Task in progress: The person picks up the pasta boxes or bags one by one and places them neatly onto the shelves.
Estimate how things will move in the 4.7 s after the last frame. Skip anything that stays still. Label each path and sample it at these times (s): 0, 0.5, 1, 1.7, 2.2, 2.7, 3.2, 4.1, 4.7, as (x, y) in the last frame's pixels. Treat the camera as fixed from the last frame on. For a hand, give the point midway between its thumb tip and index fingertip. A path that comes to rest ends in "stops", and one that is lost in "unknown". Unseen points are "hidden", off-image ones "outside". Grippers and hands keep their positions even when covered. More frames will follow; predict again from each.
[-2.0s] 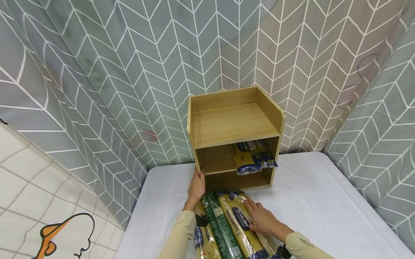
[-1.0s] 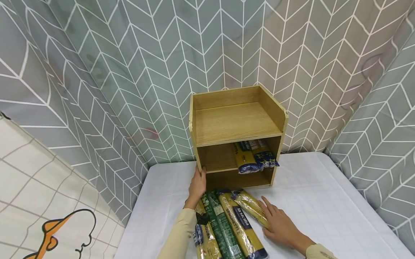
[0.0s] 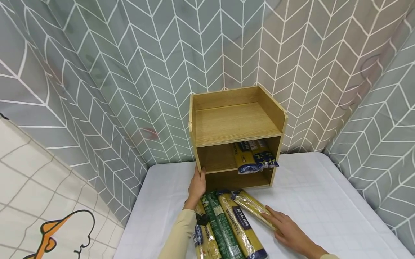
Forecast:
yellow and blue spaghetti bag: (261, 213) (261, 209) (255, 206) (249, 199) (250, 197) (246, 193) (244, 191) (234, 181) (232, 173)
right hand: (267, 225) (268, 221) (263, 218) (259, 212) (259, 210) (257, 209) (254, 206) (246, 196) (241, 187)

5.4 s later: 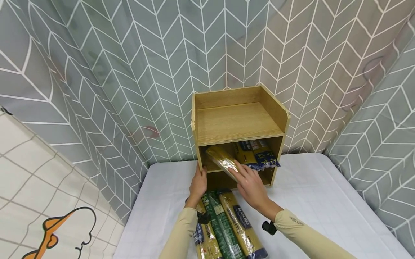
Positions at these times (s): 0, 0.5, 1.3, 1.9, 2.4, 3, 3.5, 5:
yellow and blue spaghetti bag: (228, 165) (226, 159) (224, 162) (224, 164) (227, 166) (228, 165) (228, 160) (229, 156)
right hand: (234, 176) (228, 168) (225, 172) (224, 177) (231, 192) (228, 192) (222, 181) (230, 173)

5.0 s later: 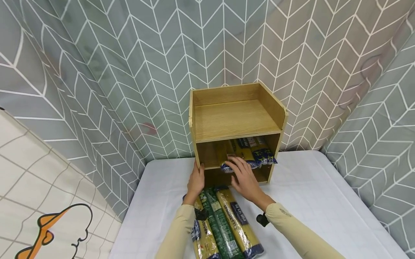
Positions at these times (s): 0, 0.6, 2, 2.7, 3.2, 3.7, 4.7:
yellow and blue spaghetti bag: (238, 221) (238, 221) (245, 212) (247, 211) (246, 210) (249, 205) (246, 202)
right hand: (228, 171) (226, 204) (239, 211) (251, 220) (254, 219) (257, 213) (254, 211)

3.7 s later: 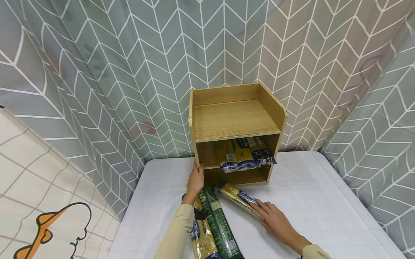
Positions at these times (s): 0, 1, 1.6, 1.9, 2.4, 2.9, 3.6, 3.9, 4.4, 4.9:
yellow and blue spaghetti bag: (248, 205) (246, 202) (241, 197) (240, 196) (240, 194) (239, 190) (236, 179) (233, 176) (231, 168) (229, 165)
right hand: (256, 213) (253, 211) (249, 208) (251, 208) (253, 206) (253, 203) (249, 191) (246, 188) (240, 179) (237, 176)

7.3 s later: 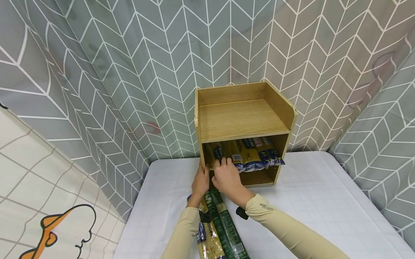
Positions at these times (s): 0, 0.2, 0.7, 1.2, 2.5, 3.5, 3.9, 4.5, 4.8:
right hand: (215, 169) (214, 170) (214, 175) (221, 180) (220, 166) (222, 200) (215, 218) stops

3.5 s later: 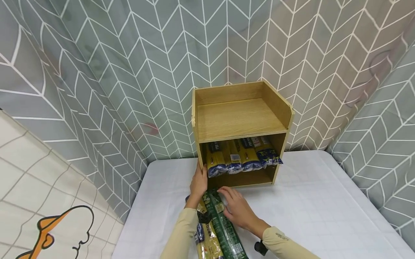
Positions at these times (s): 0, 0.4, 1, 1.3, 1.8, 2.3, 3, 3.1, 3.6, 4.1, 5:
green spaghetti bag: (224, 226) (224, 227) (226, 228) (228, 227) (228, 224) (226, 222) (233, 216) (237, 214) (244, 199) (253, 184) (264, 174)
right hand: (220, 200) (213, 218) (213, 221) (215, 220) (218, 219) (221, 229) (233, 225) (236, 224) (245, 209) (251, 190) (259, 176)

